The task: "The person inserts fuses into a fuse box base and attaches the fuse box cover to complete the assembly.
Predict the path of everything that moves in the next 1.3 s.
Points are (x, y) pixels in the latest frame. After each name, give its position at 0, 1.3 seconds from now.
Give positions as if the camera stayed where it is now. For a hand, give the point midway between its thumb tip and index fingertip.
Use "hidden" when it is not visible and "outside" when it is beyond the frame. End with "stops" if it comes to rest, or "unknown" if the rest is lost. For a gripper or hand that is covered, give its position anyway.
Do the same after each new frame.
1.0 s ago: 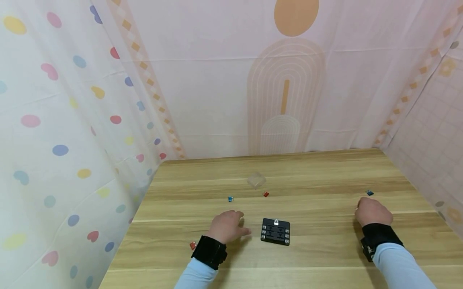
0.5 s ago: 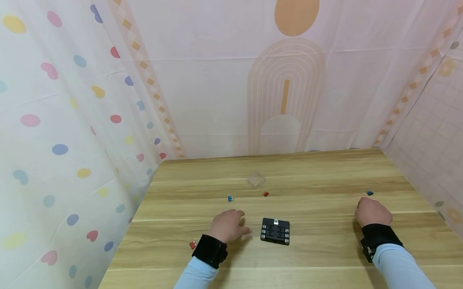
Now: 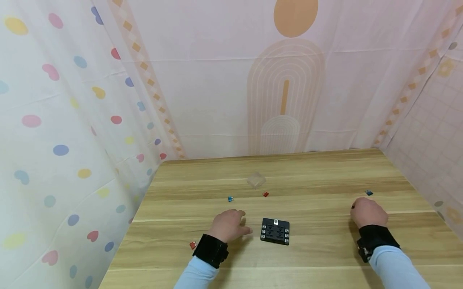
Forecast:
blue blade fuse: (353, 207) (313, 212)
left hand: (237, 223) (249, 225)
right hand: (343, 209) (300, 214)

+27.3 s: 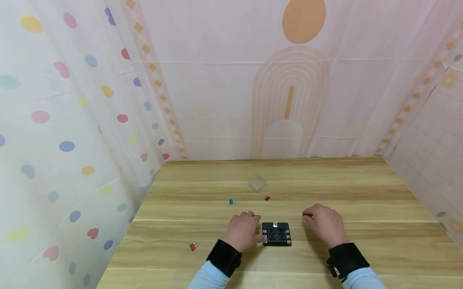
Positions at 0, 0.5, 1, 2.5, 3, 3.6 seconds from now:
blue blade fuse: (305, 214) (297, 218) (291, 221) hidden hidden hidden
left hand: (251, 229) (252, 229) (254, 230) (260, 236) stops
right hand: (292, 215) (284, 219) (278, 222) (270, 230) stops

